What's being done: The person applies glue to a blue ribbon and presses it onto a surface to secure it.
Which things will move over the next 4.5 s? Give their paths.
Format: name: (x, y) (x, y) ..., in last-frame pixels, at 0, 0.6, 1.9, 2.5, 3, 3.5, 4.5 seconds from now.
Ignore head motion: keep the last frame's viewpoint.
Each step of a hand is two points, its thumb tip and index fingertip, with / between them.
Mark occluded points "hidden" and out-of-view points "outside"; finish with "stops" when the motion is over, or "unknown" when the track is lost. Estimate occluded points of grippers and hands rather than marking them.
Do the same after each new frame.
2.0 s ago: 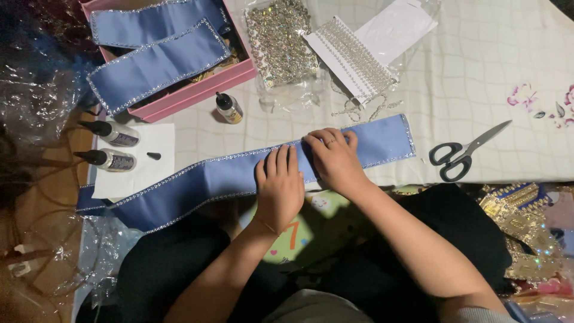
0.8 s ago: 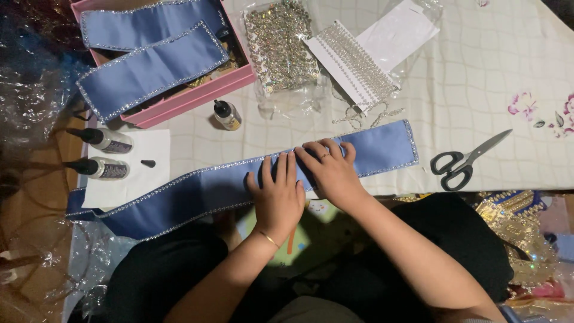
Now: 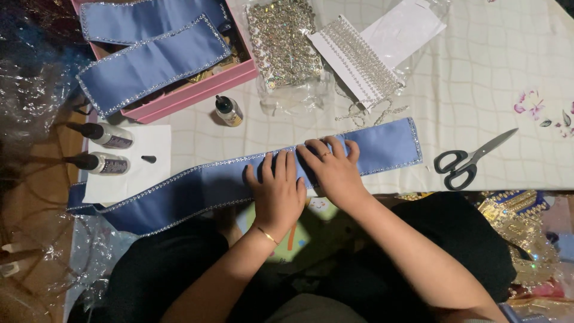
long blue satin ribbon with rhinestone edging: (240, 180) (242, 179) (233, 187) (233, 189) (237, 188) (239, 186) (238, 177)
left hand: (300, 179)/(292, 151) (303, 176)/(296, 150) (262, 194)/(250, 164) (265, 192)/(251, 162) (265, 193)/(251, 162) (262, 190)/(253, 161) (277, 170)/(276, 149)
right hand: (310, 169)/(299, 147) (310, 172)/(300, 146) (293, 168)/(280, 154) (282, 177)/(264, 160) (283, 175)/(265, 159) (322, 160)/(315, 133) (323, 175)/(315, 148)

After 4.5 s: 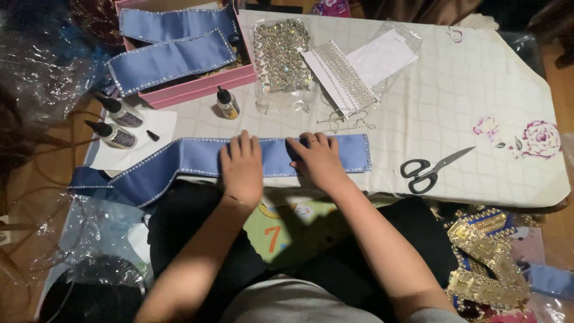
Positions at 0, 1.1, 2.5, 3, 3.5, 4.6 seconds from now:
left hand: (254, 156)/(255, 138) (275, 164)/(272, 141) (272, 162)/(270, 140) (272, 161)/(270, 140) (272, 161)/(270, 139) (273, 160)/(275, 139)
right hand: (293, 165)/(289, 140) (294, 139)/(298, 139) (291, 141)/(296, 144) (283, 143)/(291, 142) stops

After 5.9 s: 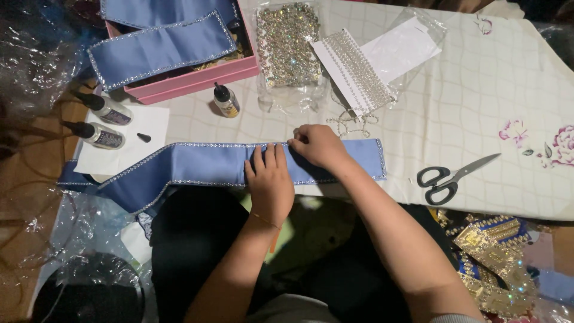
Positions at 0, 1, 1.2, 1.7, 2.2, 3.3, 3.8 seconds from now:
right hand: (294, 144)/(300, 146) (290, 142)/(299, 145) (290, 144)/(299, 145) (291, 146)/(299, 145) (289, 145)/(298, 144) (304, 143)/(311, 145) (295, 157)/(287, 145)

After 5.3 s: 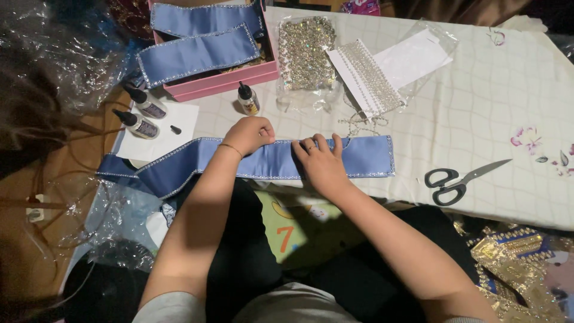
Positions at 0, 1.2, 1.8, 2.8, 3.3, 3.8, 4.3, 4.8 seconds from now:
left hand: (270, 143)/(269, 138) (264, 141)/(264, 135) (274, 141)/(271, 133) (278, 141)/(274, 132) (279, 140)/(275, 130) stops

